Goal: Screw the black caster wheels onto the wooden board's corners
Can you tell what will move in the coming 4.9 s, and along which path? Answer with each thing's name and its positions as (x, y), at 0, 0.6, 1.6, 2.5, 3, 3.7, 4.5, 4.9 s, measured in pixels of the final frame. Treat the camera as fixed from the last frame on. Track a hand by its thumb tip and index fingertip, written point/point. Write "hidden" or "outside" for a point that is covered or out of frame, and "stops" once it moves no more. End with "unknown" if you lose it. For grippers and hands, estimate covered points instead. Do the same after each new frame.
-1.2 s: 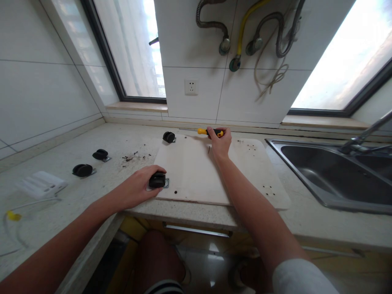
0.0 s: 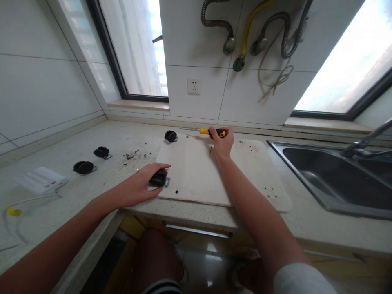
yellow and black screwdriver: (208, 131) (213, 127) (201, 133) (189, 142) (190, 143) (195, 124) (172, 140) (170, 144)
small dark screw: hidden hidden (143, 154) (150, 154) (152, 154) (156, 151) (163, 172) (164, 172)
left hand: (162, 187)/(170, 168) (145, 160)/(146, 156) (144, 154)/(144, 150) (151, 155)/(148, 152) (153, 155)/(149, 153) (163, 185)/(162, 172) (162, 185)/(163, 175) (162, 184)/(163, 175)
right hand: (211, 126)/(219, 130) (219, 121)/(225, 130) (207, 127)/(211, 129) (194, 135)/(199, 135) (194, 134)/(199, 136) (202, 104)/(206, 111) (159, 131)/(164, 123) (155, 135)/(160, 127)

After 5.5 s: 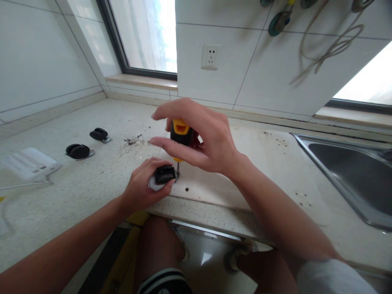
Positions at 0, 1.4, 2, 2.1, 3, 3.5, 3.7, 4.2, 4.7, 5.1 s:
yellow and black screwdriver: (180, 140) (170, 141) (167, 149) (170, 153) (170, 146) (201, 128) (199, 129) (197, 130) (206, 125) (209, 122)
black caster wheel: (165, 174) (165, 175) (158, 181) (164, 177) (165, 175) stops
left hand: (170, 176)/(171, 167) (170, 177)/(170, 170) (168, 179)/(167, 170) (169, 178)/(167, 170) (169, 178)/(168, 171) (169, 177)/(171, 168) (169, 177)/(170, 168) (172, 183)/(173, 165) (138, 136)/(136, 137) (141, 135)/(138, 137)
right hand: (156, 140)/(153, 123) (157, 142)/(137, 125) (146, 153)/(134, 143) (145, 153)/(141, 139) (163, 146)/(126, 118) (186, 102)/(191, 102) (183, 103)/(191, 100) (180, 107)/(187, 104) (186, 97)/(196, 95) (191, 92)/(200, 92)

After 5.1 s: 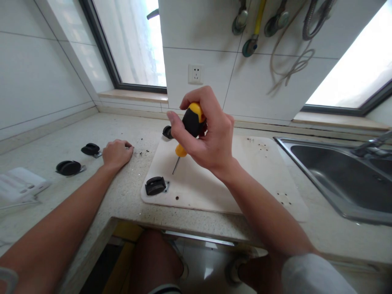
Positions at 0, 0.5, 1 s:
yellow and black screwdriver: (186, 137) (206, 117) (221, 109)
left hand: (133, 148)/(130, 150) (154, 146)/(152, 140) (159, 149)/(156, 141)
right hand: (168, 115)/(177, 113) (206, 78)/(222, 92) (244, 60)/(250, 80)

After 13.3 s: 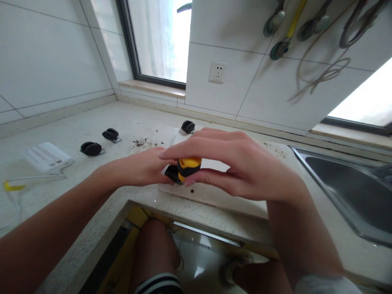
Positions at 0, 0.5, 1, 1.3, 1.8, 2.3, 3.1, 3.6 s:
yellow and black screwdriver: (188, 168) (193, 162) (192, 160) (192, 160) (191, 150) (230, 97) (228, 97) (231, 105)
small dark screw: hidden hidden hidden hidden hidden (163, 129) (161, 124) (161, 121)
right hand: (180, 183)/(167, 169) (177, 188)/(178, 167) (176, 182)/(182, 160) (184, 178)/(176, 159) (176, 163)/(188, 143) (239, 76)/(240, 82) (233, 77)/(241, 77) (239, 79)/(253, 101)

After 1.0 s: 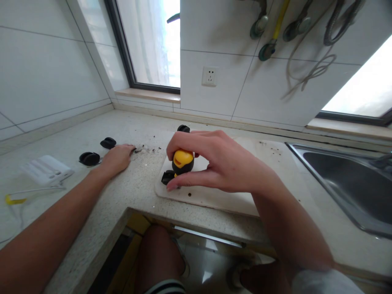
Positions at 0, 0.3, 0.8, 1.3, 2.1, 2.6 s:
yellow and black screwdriver: (182, 165) (183, 165) (181, 155) (213, 104) (212, 103) (215, 110)
small dark screw: hidden hidden hidden (158, 136) (156, 130) (155, 128)
right hand: (167, 188)/(172, 165) (175, 183)/(167, 165) (166, 170)/(177, 149) (215, 86)/(223, 88) (211, 87)/(223, 84) (216, 88)/(237, 104)

